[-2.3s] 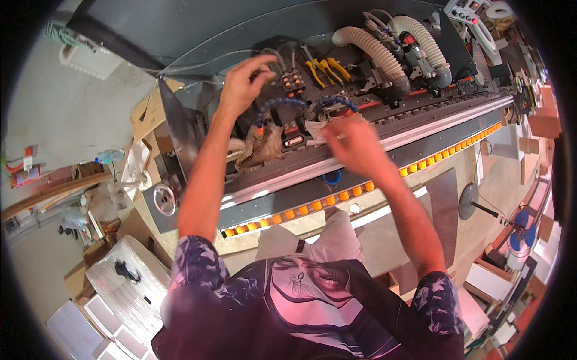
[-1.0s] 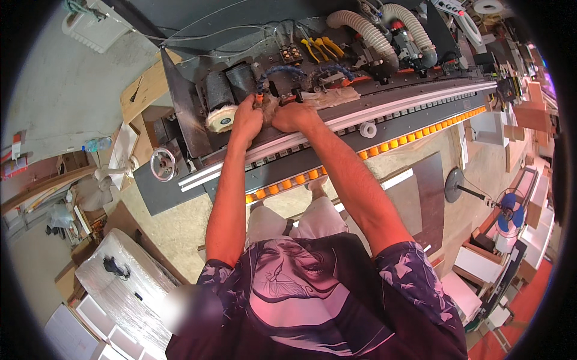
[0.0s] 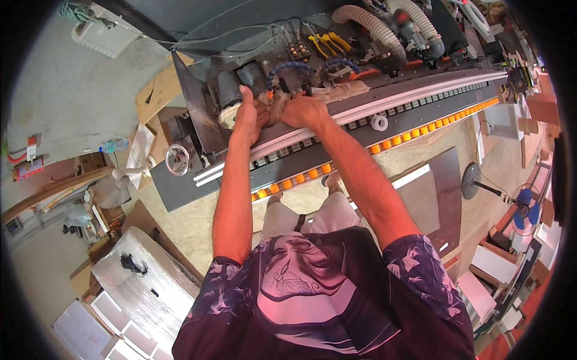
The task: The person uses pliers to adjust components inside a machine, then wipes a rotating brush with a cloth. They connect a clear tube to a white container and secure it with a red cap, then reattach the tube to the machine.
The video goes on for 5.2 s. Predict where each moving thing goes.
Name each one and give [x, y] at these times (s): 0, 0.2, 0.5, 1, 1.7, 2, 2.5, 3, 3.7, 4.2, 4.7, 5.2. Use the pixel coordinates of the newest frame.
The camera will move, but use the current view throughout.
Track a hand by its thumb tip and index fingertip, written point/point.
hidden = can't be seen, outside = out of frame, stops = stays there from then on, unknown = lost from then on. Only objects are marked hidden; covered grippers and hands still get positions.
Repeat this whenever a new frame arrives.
left hand: [242, 85]/[259, 102] [243, 85]/[260, 102] [243, 86]/[261, 103] [241, 88]/[263, 102] [241, 88]/[265, 102] [240, 88]/[265, 104] [239, 88]/[263, 104] [249, 89]/[268, 101] stops

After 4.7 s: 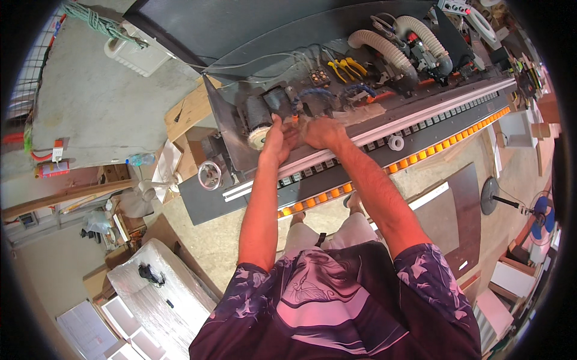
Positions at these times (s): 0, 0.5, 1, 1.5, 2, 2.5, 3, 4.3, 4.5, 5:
left hand: [273, 114]/[296, 123] [273, 114]/[295, 125] [273, 113]/[292, 124] [270, 112]/[285, 120] [245, 124]/[257, 123] [272, 139]/[270, 137] [265, 144]/[261, 137] [296, 98]/[299, 105] [297, 96]/[300, 103] [292, 90]/[294, 97]

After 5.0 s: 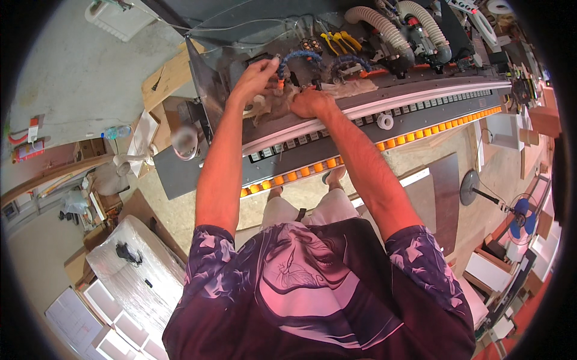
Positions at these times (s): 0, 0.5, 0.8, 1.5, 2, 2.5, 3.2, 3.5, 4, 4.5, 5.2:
left hand: [277, 59]/[277, 67] [262, 76]/[283, 92] [260, 77]/[284, 91] [258, 76]/[284, 91] [258, 77]/[284, 89] [262, 80]/[284, 90] [272, 72]/[297, 87] [269, 71]/[294, 84] [287, 68]/[307, 85] [293, 70]/[307, 81] [194, 68]/[206, 55]
right hand: [296, 104]/[299, 102] [291, 106]/[297, 102] [288, 108]/[296, 103] [292, 107]/[296, 102] [291, 102]/[299, 105] [294, 104]/[299, 104] [309, 106]/[311, 103] [310, 100]/[310, 101] [314, 106]/[314, 104] [306, 100]/[312, 97] [305, 100]/[312, 98]

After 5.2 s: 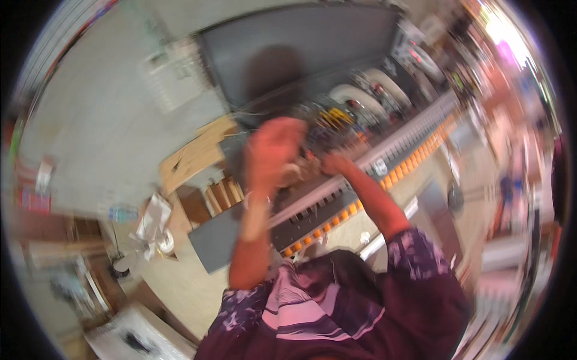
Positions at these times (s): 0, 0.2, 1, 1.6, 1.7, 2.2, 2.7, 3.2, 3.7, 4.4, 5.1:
clear tube with red cap: hidden hidden hidden [191, 33] [191, 33] [204, 40] [201, 25] [186, 17] [180, 21] stops
left hand: [284, 133]/[284, 126] [196, 154]/[204, 150] [171, 137]/[175, 136] [144, 45]/[145, 39] [165, 25]/[170, 16] [175, 49]/[192, 42] [177, 28]/[190, 20] [161, 14]/[172, 6] [159, 14]/[168, 9] stops
right hand: [313, 168]/[317, 166] [314, 167]/[315, 164] [318, 173]/[327, 161] [322, 175]/[324, 173] [322, 174]/[324, 172] [324, 175]/[326, 174] [324, 174]/[325, 173] [326, 175]/[327, 174] [323, 177]/[324, 175] stops

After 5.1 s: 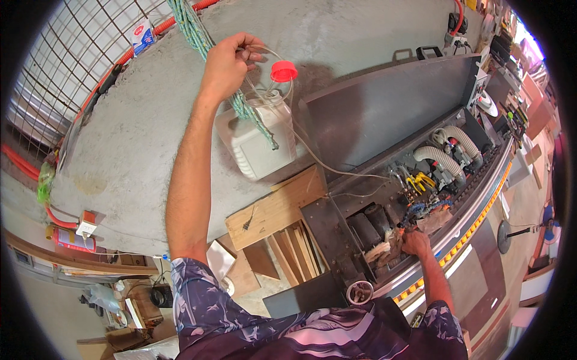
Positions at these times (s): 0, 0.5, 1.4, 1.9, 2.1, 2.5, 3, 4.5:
clear tube with red cap: [283, 71] [278, 67] [267, 60] [270, 60] [269, 61] [269, 61] [265, 63] [270, 65]
clear plastic tube: [323, 165] [323, 165] [328, 167] [322, 168] [322, 165] [328, 153] [324, 161] [324, 161]
left hand: [245, 53]/[259, 46] [242, 50]/[255, 43] [236, 45]/[245, 39] [237, 46]/[246, 39] [238, 46]/[246, 40] [237, 47]/[244, 40] [235, 48]/[242, 41] [239, 50]/[245, 45]
right hand: [405, 244]/[407, 241] [405, 241]/[408, 240] [366, 200]/[373, 178] [368, 200]/[375, 178] [368, 201]/[371, 185] [373, 190]/[380, 185] [378, 190]/[386, 187] [387, 187]/[410, 168]

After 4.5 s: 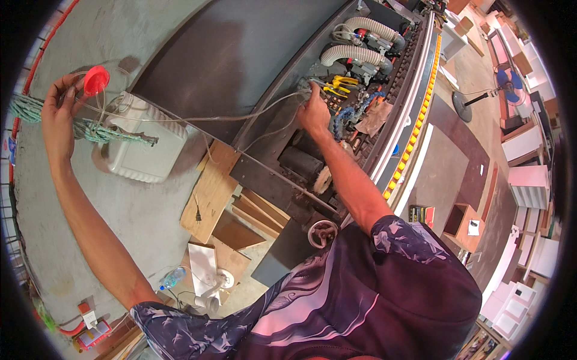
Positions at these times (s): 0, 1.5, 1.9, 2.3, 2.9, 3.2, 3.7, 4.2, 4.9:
clear tube with red cap: [96, 80] [121, 89] [112, 103] [106, 88] [118, 85] [113, 106] [136, 84] [131, 78] [130, 78]
clear plastic tube: [224, 118] [198, 120] [196, 131] [196, 131] [196, 131] [184, 140] [187, 127] [173, 127] [161, 128]
left hand: [71, 88]/[75, 77] [81, 90]/[85, 83] [74, 96]/[75, 87] [65, 83]/[62, 70] [135, 131]/[123, 124] [107, 147]/[106, 137] [101, 108]/[101, 95] [77, 80]/[77, 77] [64, 84]/[64, 79]
right hand: [304, 107]/[318, 77] [215, 114]/[217, 108] [118, 76]/[115, 71] [69, 83]/[81, 81] [77, 65]/[77, 70] [76, 70]/[80, 70] [101, 20]/[103, 24] [124, 17]/[123, 22] [129, 22]/[128, 25]

